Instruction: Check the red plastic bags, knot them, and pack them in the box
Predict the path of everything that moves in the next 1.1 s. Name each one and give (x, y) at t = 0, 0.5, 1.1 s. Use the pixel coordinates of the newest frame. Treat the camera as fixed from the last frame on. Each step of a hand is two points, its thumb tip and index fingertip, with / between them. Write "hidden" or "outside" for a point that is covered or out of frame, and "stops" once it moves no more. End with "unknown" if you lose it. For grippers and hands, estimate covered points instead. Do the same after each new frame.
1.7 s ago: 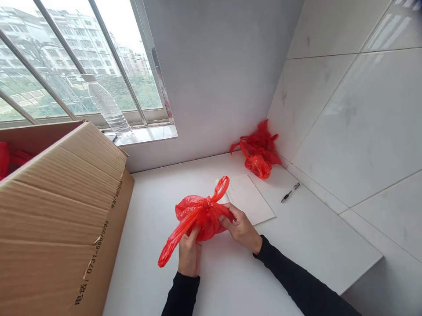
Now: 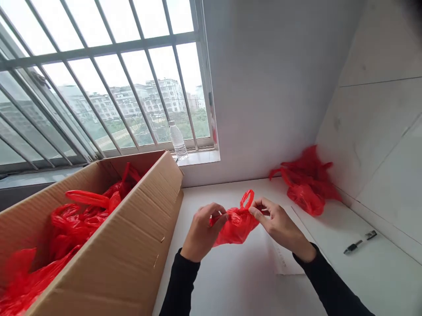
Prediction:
left hand: (225, 213)/(226, 217) (212, 208)/(215, 209) (215, 205)/(212, 197)
right hand: (250, 207)/(250, 214) (247, 208)/(248, 202) (259, 204)/(257, 207)

